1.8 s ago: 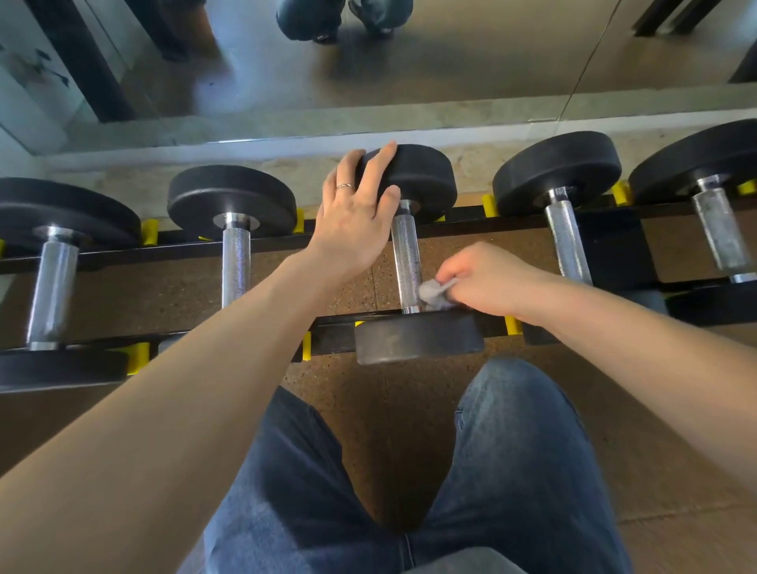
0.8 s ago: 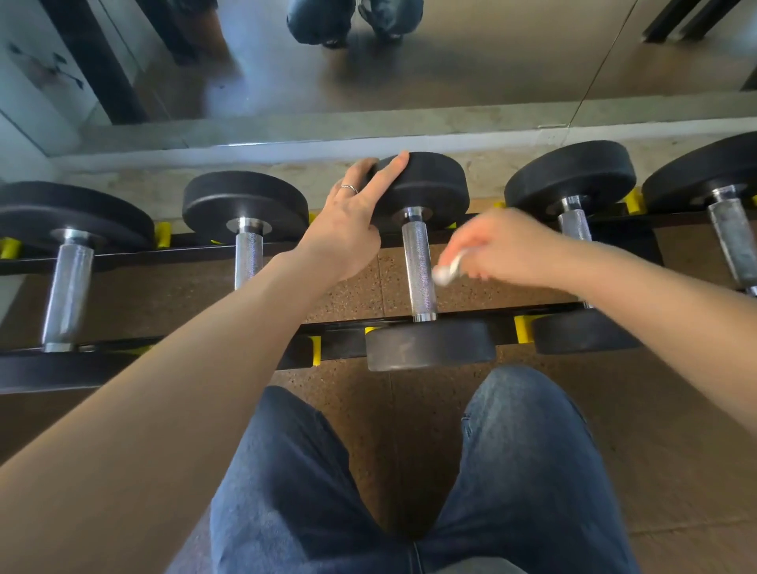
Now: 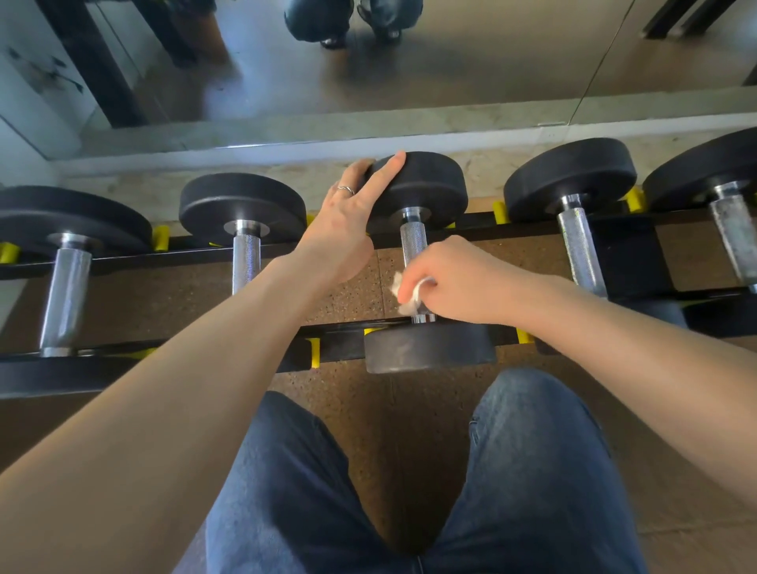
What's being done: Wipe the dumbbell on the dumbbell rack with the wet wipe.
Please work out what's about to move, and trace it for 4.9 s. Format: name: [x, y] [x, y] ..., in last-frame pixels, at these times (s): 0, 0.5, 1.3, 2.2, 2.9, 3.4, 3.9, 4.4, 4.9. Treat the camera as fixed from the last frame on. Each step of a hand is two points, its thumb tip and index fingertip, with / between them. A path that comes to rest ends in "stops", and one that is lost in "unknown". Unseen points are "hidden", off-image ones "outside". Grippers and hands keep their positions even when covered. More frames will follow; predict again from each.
white wet wipe: [409, 297] [447, 292] [216, 240] [216, 250] [270, 277] [271, 323] [221, 336] [290, 300] [226, 254]
left hand: [345, 239]/[394, 154] [350, 237]/[395, 151] [190, 158]/[224, 187] [181, 168]/[221, 177] [179, 170]/[220, 180] [182, 171]/[220, 186] [183, 172]/[219, 185] stops
right hand: [422, 283]/[397, 294] [450, 286]/[441, 290] [241, 254]/[214, 238] [222, 255]/[207, 242] [274, 284]/[266, 276] [280, 322]/[270, 321] [239, 309]/[209, 332] [304, 290]/[297, 306] [241, 256]/[208, 245]

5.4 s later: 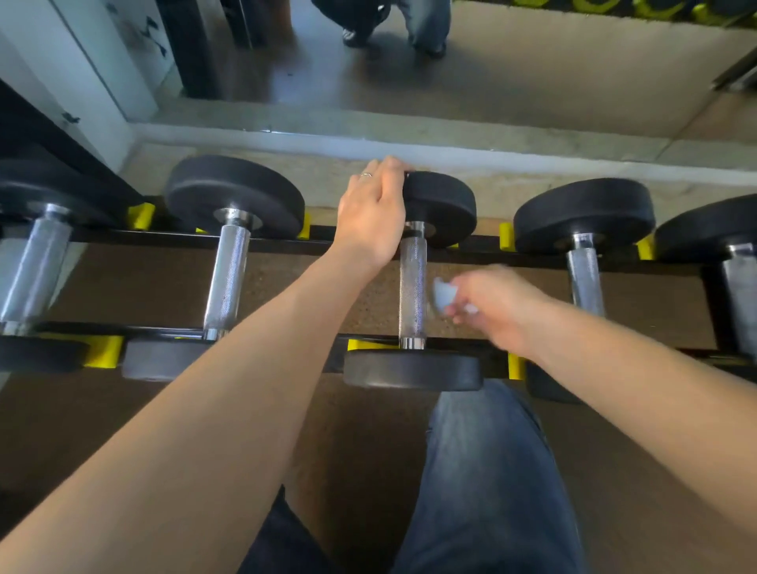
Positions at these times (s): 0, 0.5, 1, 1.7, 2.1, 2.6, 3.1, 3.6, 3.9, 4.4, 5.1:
white wet wipe: [446, 296] [410, 243] [401, 259] [444, 290] [432, 264] [403, 244] [424, 261] [340, 262] [285, 262] [267, 241] [230, 223]
left hand: [387, 165]/[412, 175] [383, 165]/[410, 175] [384, 166]/[411, 174] [383, 165]/[413, 172] [382, 167]/[411, 173] [408, 170]/[417, 182] [338, 160]/[355, 179] [316, 230]/[295, 268] [240, 214]/[232, 234] [146, 199]/[172, 157] [151, 229]/[177, 166]
right hand: [459, 304]/[445, 287] [431, 261]/[402, 234] [423, 304]/[391, 286] [447, 299]/[433, 275] [442, 270]/[429, 251] [433, 267]/[394, 261] [439, 261]/[423, 257] [381, 317]/[391, 324] [306, 270]/[286, 252] [266, 243]/[257, 223] [264, 243]/[232, 227]

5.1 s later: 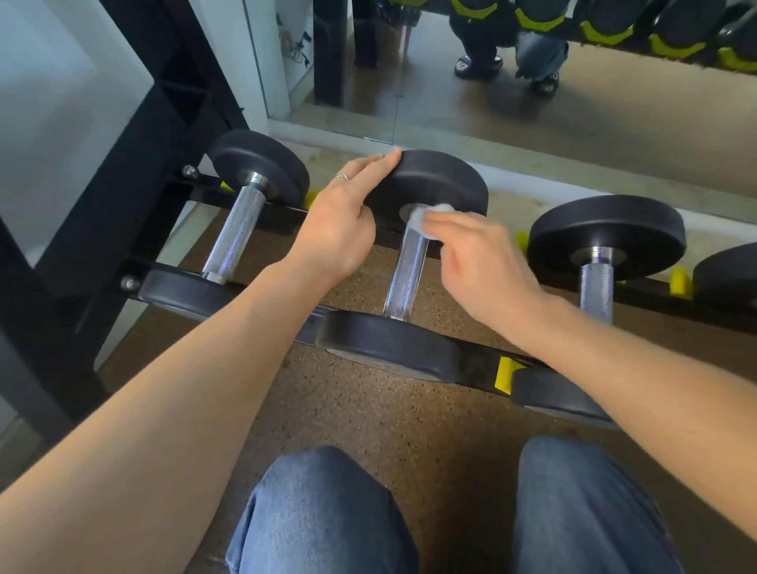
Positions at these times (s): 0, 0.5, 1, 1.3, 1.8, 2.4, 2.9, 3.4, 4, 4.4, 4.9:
white wet wipe: [426, 218] [436, 253] [400, 220] [411, 227] [414, 228] [428, 284] [426, 316] [396, 314] [406, 277] [357, 273] [230, 181]
left hand: [349, 211]/[388, 157] [349, 228]/[388, 153] [348, 226]/[385, 155] [348, 228]/[389, 155] [350, 228]/[389, 155] [351, 235]/[390, 153] [354, 235]/[388, 154] [340, 227]/[387, 159] [303, 188]/[340, 150] [184, 186]/[194, 170] [172, 192]/[189, 190]
right hand: [456, 242]/[424, 222] [430, 248]/[421, 237] [413, 234]/[411, 238] [435, 235]/[426, 239] [437, 228]/[414, 221] [447, 291]/[427, 288] [439, 321]/[415, 316] [419, 295]/[386, 317] [429, 269]/[407, 263] [373, 244]/[345, 262] [262, 206]/[232, 191]

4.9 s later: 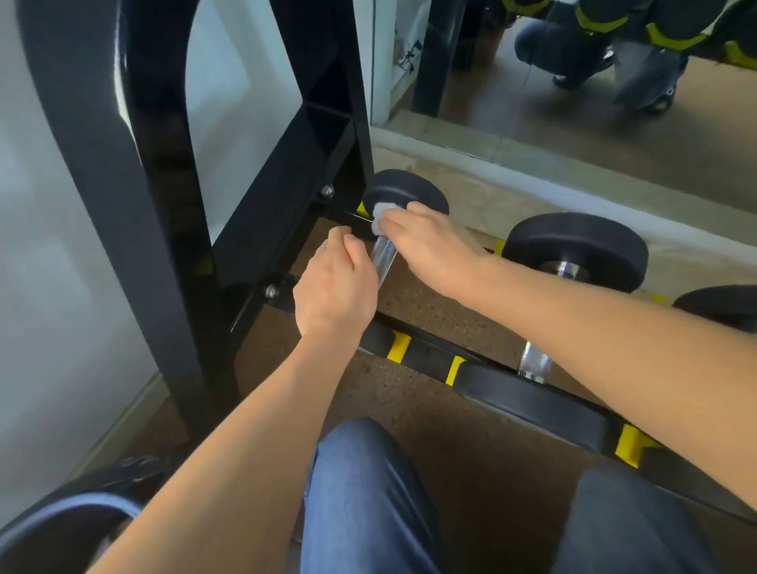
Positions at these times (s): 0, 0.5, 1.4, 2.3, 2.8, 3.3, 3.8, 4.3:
white wet wipe: [382, 217] [409, 245] [388, 284] [370, 305] [386, 304] [369, 209] [424, 261] [355, 258]
left hand: [348, 232]/[350, 224] [341, 241]/[349, 249] [330, 243]/[346, 245] [301, 249]/[325, 233] [300, 250]/[325, 237] [300, 248]/[326, 236] [307, 248]/[327, 237] [306, 243]/[323, 235]
right hand: [408, 243]/[382, 225] [414, 246]/[404, 241] [401, 285]/[389, 273] [390, 299]/[362, 318] [389, 295]/[371, 279] [377, 209]/[375, 217] [433, 257]/[423, 262] [372, 271]/[351, 260]

